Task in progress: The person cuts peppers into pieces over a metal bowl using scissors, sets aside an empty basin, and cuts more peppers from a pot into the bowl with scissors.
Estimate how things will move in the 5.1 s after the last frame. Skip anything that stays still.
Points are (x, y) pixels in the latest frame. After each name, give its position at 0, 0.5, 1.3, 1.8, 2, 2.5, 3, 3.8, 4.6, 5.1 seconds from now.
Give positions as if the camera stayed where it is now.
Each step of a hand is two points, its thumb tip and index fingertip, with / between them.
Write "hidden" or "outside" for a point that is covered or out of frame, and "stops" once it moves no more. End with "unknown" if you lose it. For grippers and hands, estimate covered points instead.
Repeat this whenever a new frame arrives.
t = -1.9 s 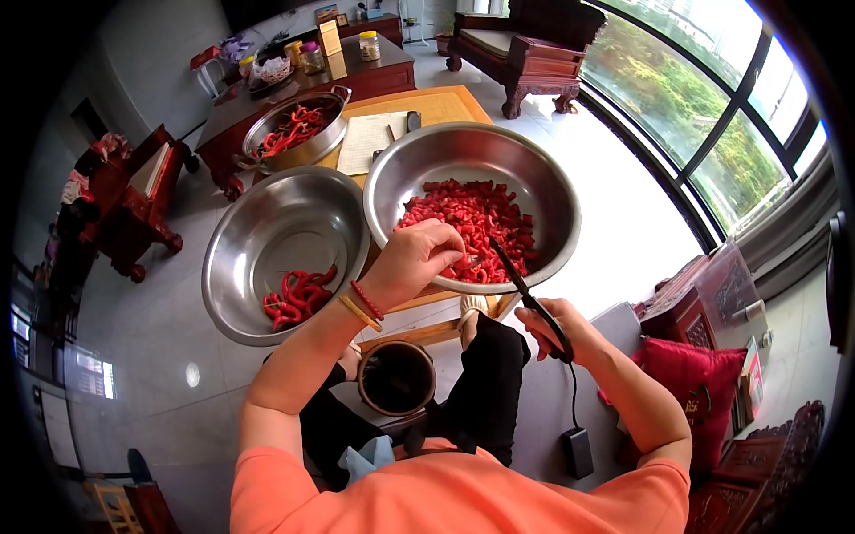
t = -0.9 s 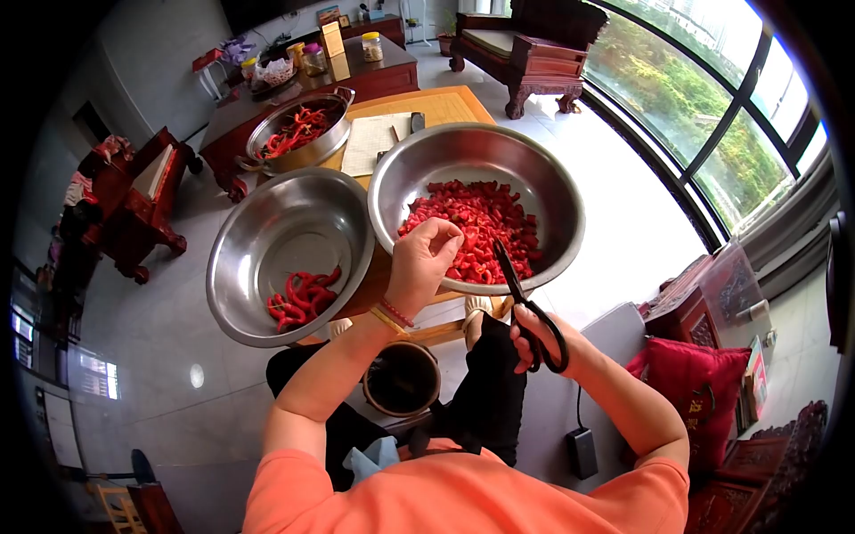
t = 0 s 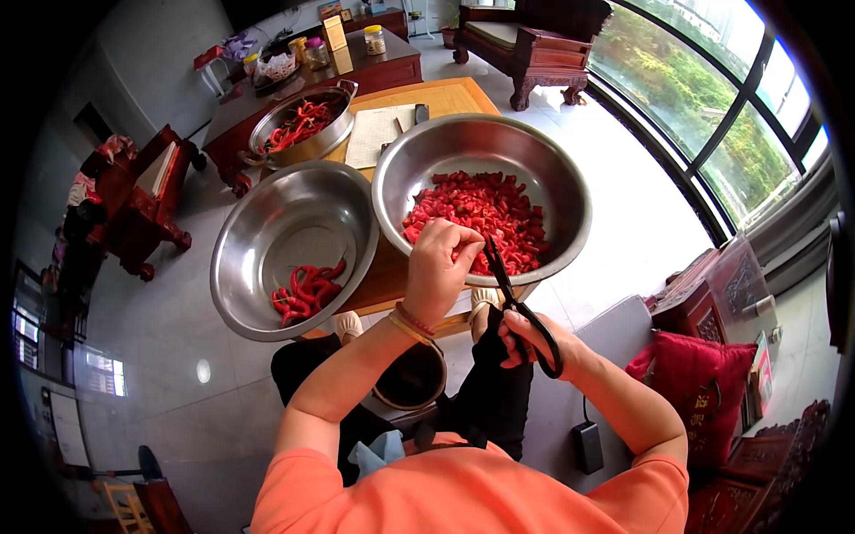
black scissors: (510, 299) (512, 297) (531, 285) (528, 283) (521, 281) (534, 283) (509, 303) (529, 285) (519, 302) (510, 303)
red chili pepper: hidden hidden hidden hidden (277, 285) (299, 236) (438, 234) (469, 233) (476, 247) (488, 256)
left hand: (478, 245)/(472, 242) (481, 245)/(476, 241) (433, 333)/(435, 330) (327, 330)/(329, 325) (267, 285)/(270, 284) (295, 248)/(289, 243) (427, 241)/(435, 241) (454, 231)/(442, 244) (463, 246)/(452, 253) (484, 261)/(475, 264)
right hand: (505, 311)/(506, 338) (511, 307)/(507, 336) (530, 293)/(526, 323) (537, 292)/(523, 321) (530, 293)/(518, 322) (543, 296)/(529, 326) (495, 330)/(509, 328) (522, 299)/(521, 323) (516, 316)/(513, 338) (504, 323)/(506, 339)

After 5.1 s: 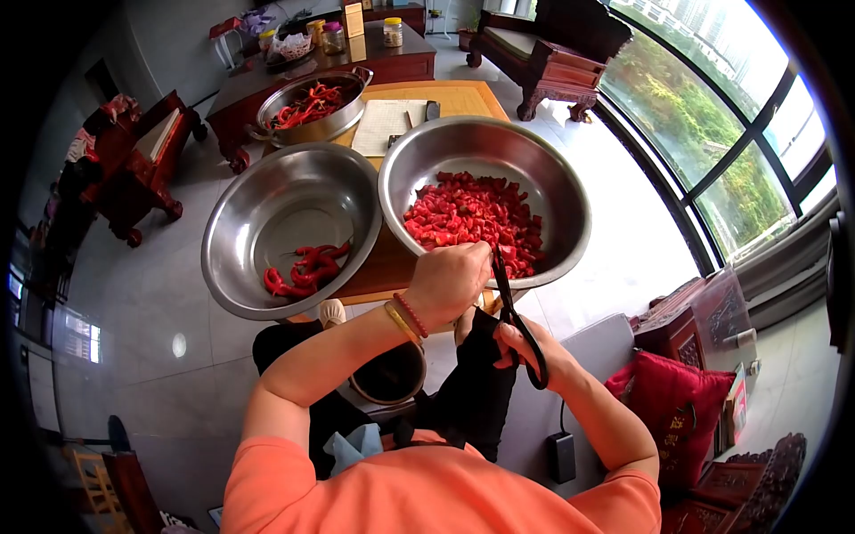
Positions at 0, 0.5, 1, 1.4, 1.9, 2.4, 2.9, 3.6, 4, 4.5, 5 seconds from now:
black scissors: (508, 306) (523, 296) (527, 290) (530, 290) (528, 289) (527, 281) (528, 286) (529, 288) (527, 298) (527, 297) (519, 304)
red chili pepper: hidden hidden (302, 254) (308, 251) (298, 181) (494, 217) (498, 223) (509, 239) (498, 229) (504, 238) (502, 247)
left hand: (487, 262)/(478, 263) (485, 267)/(476, 270) (385, 356)/(386, 352) (290, 253)/(290, 245) (279, 198)/(272, 199) (465, 240)/(454, 238) (475, 237)/(465, 234) (489, 247)/(489, 241) (478, 236)/(480, 228) (489, 244)/(488, 235) (492, 249)/(491, 244)
right hand: (501, 324)/(499, 341) (520, 303)/(517, 331) (529, 300)/(519, 323) (532, 305)/(521, 326) (531, 302)/(516, 323) (524, 291)/(513, 321) (527, 295)/(514, 322) (524, 296)/(515, 326) (523, 309)/(518, 334) (523, 308)/(520, 337) (514, 317)/(510, 340)

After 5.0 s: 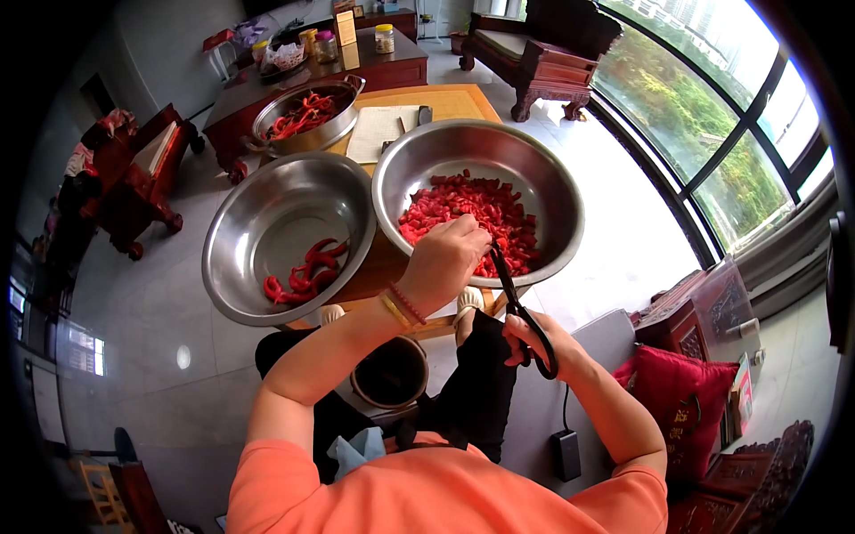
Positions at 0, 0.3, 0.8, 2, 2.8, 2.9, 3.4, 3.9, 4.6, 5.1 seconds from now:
red chili pepper: hidden hidden hidden (324, 258) (461, 239) (470, 241) (488, 244) (492, 247) (491, 248) hidden
left hand: (484, 248)/(482, 243) (485, 249)/(483, 244) (460, 276)/(464, 271) (309, 251)/(303, 239) (431, 234)/(441, 225) (441, 237)/(450, 228) (466, 244)/(469, 235) (474, 247)/(476, 242) (481, 248)/(479, 244) (468, 208)/(464, 195)

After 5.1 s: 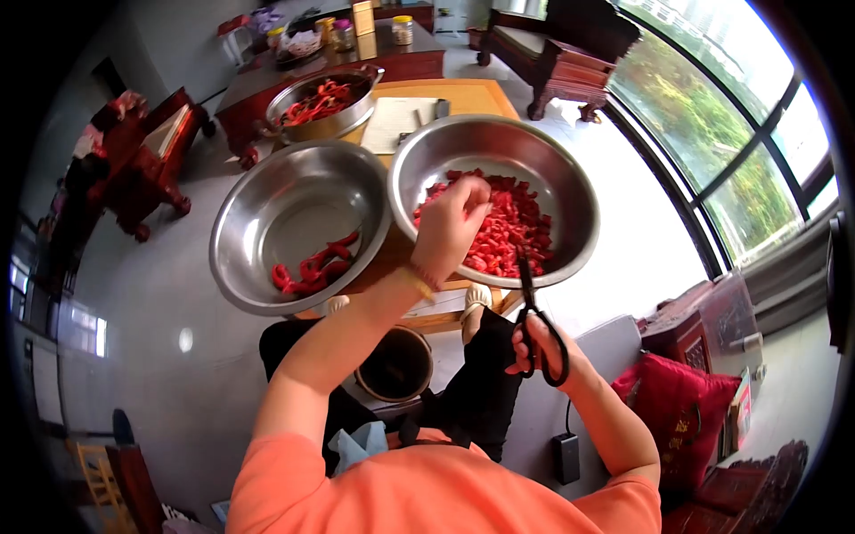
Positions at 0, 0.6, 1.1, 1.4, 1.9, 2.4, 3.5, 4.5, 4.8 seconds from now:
black scissors: (529, 303) (532, 301) (539, 304) (511, 298) (518, 302) (522, 304) (515, 303) (547, 293) (553, 295)
red chili pepper: hidden (346, 239) (328, 200) (420, 212) (492, 249) (503, 252) (499, 248) hidden hidden
red chili pepper: hidden hidden hidden hidden hidden hidden hidden (353, 255) (317, 232)
left hand: (488, 205)/(485, 192) (340, 230)/(335, 226) (326, 181)/(327, 178) (401, 199)/(403, 194) (477, 246)/(478, 241) (490, 248)/(490, 243) (492, 246)/(488, 242) (343, 249)/(347, 250) (321, 209)/(319, 202)
right hand: (530, 313)/(519, 339) (535, 311)/(519, 338) (540, 315)/(522, 338) (506, 320)/(504, 336) (512, 319)/(509, 339) (512, 318)/(512, 338) (514, 314)/(509, 344) (554, 304)/(532, 330) (556, 304)/(536, 330)

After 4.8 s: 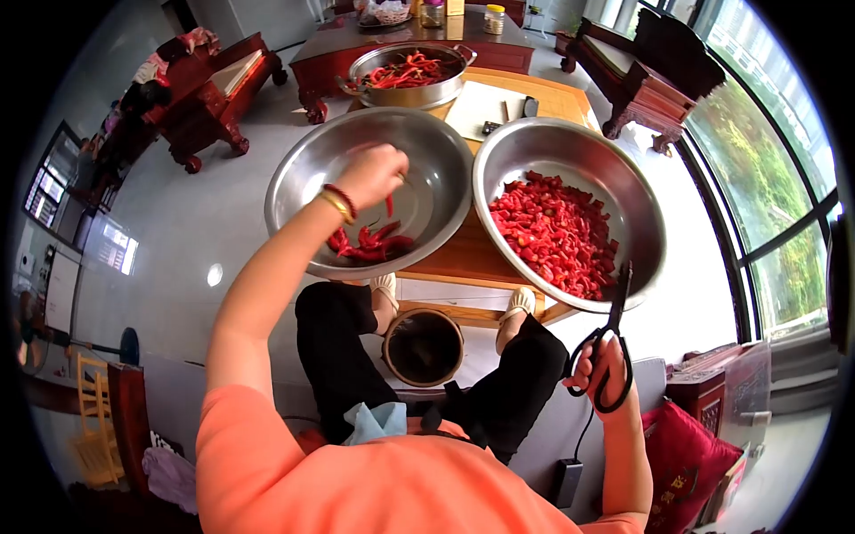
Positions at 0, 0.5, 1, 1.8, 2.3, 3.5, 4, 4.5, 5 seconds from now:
black scissors: (613, 324) (569, 330) (584, 327) (585, 327) (578, 327) (573, 327) (594, 323) stops
red chili pepper: (390, 202) (522, 228) (574, 272) (577, 268) (578, 278) (582, 275) hidden hidden hidden
left hand: (400, 179)/(399, 172) (511, 212)/(513, 209) (559, 264)/(559, 257) (562, 266)/(563, 255) (569, 276)/(568, 262) (574, 276)/(577, 265) (519, 181)/(520, 159) (365, 234)/(361, 231) (391, 233)/(392, 227)
right hand: (615, 334)/(589, 355) (560, 347)/(550, 353) (572, 338)/(563, 348) (574, 341)/(566, 356) (568, 344)/(558, 350) (564, 343)/(549, 357) (594, 327)/(571, 352) stops

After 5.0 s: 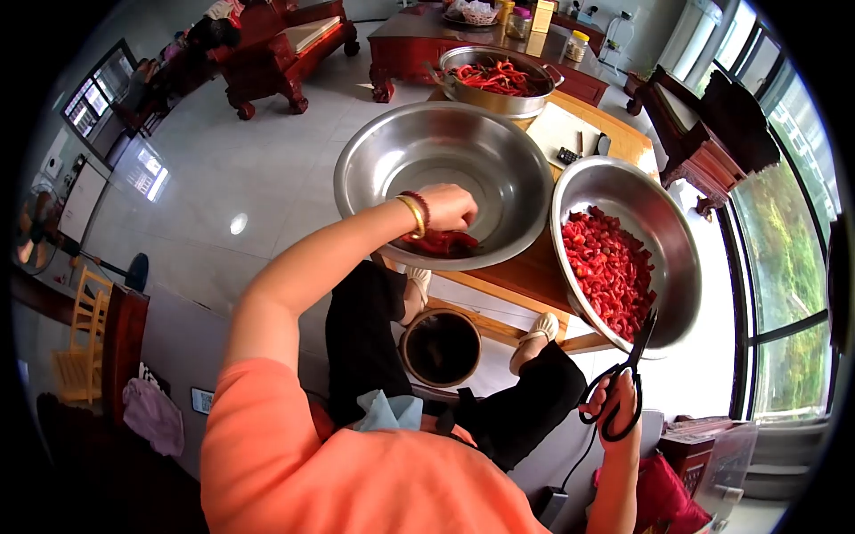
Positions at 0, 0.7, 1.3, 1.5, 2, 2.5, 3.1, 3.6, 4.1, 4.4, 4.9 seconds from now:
black scissors: (632, 360) (616, 359) (613, 367) (619, 365) (610, 368) (621, 365) (620, 366) (612, 369) (611, 362) (614, 361) (633, 359)
red chili pepper: (465, 234) (531, 212) (630, 306) (631, 316) (626, 309) (625, 298) (630, 310) (628, 298) (630, 313) (627, 311) hidden
left hand: (461, 231)/(462, 226) (520, 204)/(516, 196) (620, 303)/(617, 294) (622, 313)/(621, 305) (619, 300)/(616, 295) (614, 289)/(613, 287) (624, 305)/(621, 305) (621, 289)/(617, 284) (622, 307)/(621, 303) (619, 308)/(619, 304) (476, 355)/(477, 347)
right hand: (632, 370)/(606, 384) (606, 372)/(589, 381) (595, 382)/(596, 386) (604, 376)/(598, 385) (600, 376)/(591, 387) (613, 374)/(595, 389) (614, 375)/(594, 394) (611, 380)/(585, 396) (608, 373)/(583, 390) (609, 368)/(590, 390) (635, 368)/(609, 384)

